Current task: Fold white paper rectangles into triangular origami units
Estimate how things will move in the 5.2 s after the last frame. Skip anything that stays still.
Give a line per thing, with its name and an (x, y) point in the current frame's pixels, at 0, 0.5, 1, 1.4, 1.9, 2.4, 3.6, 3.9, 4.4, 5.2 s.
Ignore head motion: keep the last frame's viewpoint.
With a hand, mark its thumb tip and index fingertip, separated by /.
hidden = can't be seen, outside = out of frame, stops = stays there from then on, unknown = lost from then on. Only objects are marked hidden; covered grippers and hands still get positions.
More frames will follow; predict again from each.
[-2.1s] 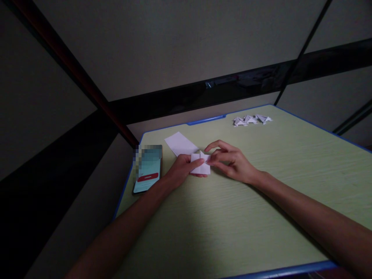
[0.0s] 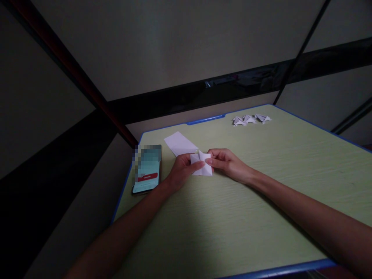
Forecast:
folded white origami paper: (202, 164) (202, 160) (201, 157) (201, 156) (202, 161) (201, 166) (202, 165) (203, 170) (203, 164) (205, 167)
left hand: (206, 164)/(208, 162) (204, 158)/(205, 163) (202, 155)/(201, 156) (203, 157)/(200, 161) (204, 160)/(204, 163) (205, 165)/(203, 169) (207, 163)/(203, 169) (210, 167)/(205, 174) (207, 163)/(206, 167) (209, 167)/(204, 172)
right hand: (206, 160)/(212, 167) (207, 161)/(211, 165) (208, 156)/(212, 158) (206, 161)/(211, 149) (208, 160)/(207, 153) (208, 163)/(208, 163) (205, 158)/(210, 160) (205, 165)/(213, 172) (206, 158)/(212, 166) (206, 163)/(217, 170)

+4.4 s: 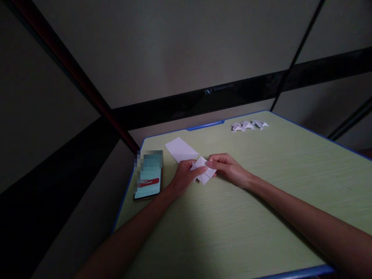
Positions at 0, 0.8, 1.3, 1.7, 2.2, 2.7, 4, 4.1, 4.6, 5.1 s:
folded white origami paper: (203, 170) (205, 172) (200, 163) (200, 162) (200, 159) (200, 160) (200, 165) (199, 164) (197, 161) (196, 161)
left hand: (208, 169)/(206, 172) (209, 172)/(205, 177) (202, 161)/(201, 165) (201, 160)/(202, 165) (204, 162)/(205, 164) (204, 164)/(204, 166) (205, 165)/(204, 169) (204, 164)/(202, 170) (200, 161)/(198, 168) (200, 162)/(199, 162)
right hand: (206, 164)/(212, 172) (206, 169)/(217, 176) (206, 165)/(212, 156) (204, 169)/(207, 160) (205, 166)/(207, 161) (206, 164)/(208, 164) (207, 171)/(212, 176) (207, 171)/(209, 172) (205, 163)/(207, 167) (206, 165)/(208, 167)

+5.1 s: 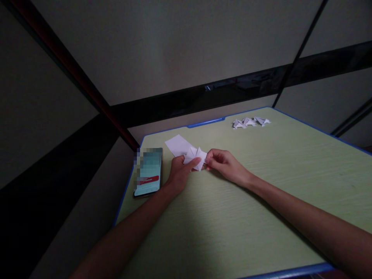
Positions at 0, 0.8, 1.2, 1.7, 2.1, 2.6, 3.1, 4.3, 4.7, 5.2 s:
folded white origami paper: (196, 158) (196, 158) (195, 158) (198, 160) (198, 160) (199, 162) (201, 161) (204, 167) (203, 160) (204, 161)
left hand: (200, 160)/(199, 159) (201, 159)/(197, 165) (201, 159)/(199, 160) (203, 161)/(200, 165) (203, 162)/(201, 165) (204, 161)/(203, 161) (205, 163)/(205, 165) (209, 165)/(204, 171) (203, 159)/(201, 166) (197, 162)/(202, 162)
right hand: (205, 162)/(207, 165) (202, 162)/(207, 163) (205, 163)/(208, 162) (201, 167)/(206, 169) (203, 164)/(206, 168) (205, 163)/(209, 170) (203, 167)/(207, 168) (204, 173)/(201, 175) (204, 164)/(209, 162) (212, 160)/(213, 165)

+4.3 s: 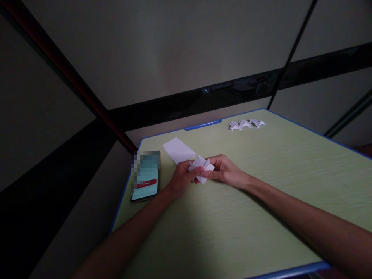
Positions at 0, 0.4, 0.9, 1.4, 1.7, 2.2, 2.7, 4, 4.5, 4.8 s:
left hand: (205, 168)/(202, 174) (200, 161)/(198, 168) (194, 164)/(199, 164) (190, 175)/(204, 173) (192, 172)/(199, 179) (192, 170)/(199, 175) (197, 169)/(197, 174) (193, 175)/(206, 173) (196, 182)/(209, 171) (198, 180)/(206, 169)
right hand: (200, 175)/(198, 178) (201, 166)/(205, 165) (209, 163)/(210, 167) (208, 179)/(204, 175) (205, 174)/(204, 177) (206, 167)/(205, 170) (204, 167)/(205, 171) (221, 171)/(214, 180) (218, 176)/(215, 179) (211, 178)/(209, 178)

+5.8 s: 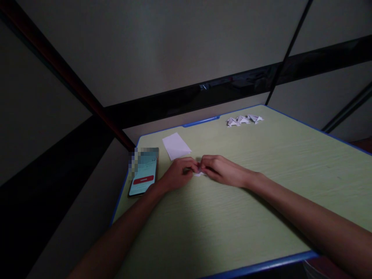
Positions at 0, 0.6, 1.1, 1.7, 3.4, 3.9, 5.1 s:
folded white origami paper: (201, 170) (202, 171) (202, 171) (202, 170) (207, 162) (209, 162) (201, 169)
left hand: (190, 172)/(199, 176) (189, 172)/(201, 174) (192, 173)/(206, 177) (191, 175)/(203, 178) (192, 177)/(211, 169) (192, 173)/(207, 170) (196, 171)/(194, 168)

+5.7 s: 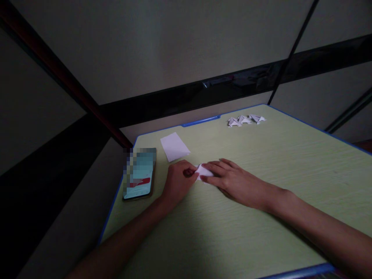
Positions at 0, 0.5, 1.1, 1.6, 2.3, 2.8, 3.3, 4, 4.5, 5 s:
left hand: (197, 173)/(199, 173) (199, 175)/(202, 180) (200, 179)/(203, 178) (198, 179)/(204, 178) (197, 182)/(203, 181) (196, 182)/(204, 181) (195, 182)/(205, 181) (193, 181)/(202, 181) (186, 191)/(200, 180) (197, 202)/(204, 176)
right hand: (216, 182)/(200, 179) (217, 182)/(201, 180) (217, 182)/(202, 180) (221, 181)/(201, 179) (219, 181)/(201, 179) (218, 180)/(200, 179) (219, 178)/(202, 180) (218, 177)/(201, 178) (219, 177)/(202, 179) (215, 171)/(205, 170)

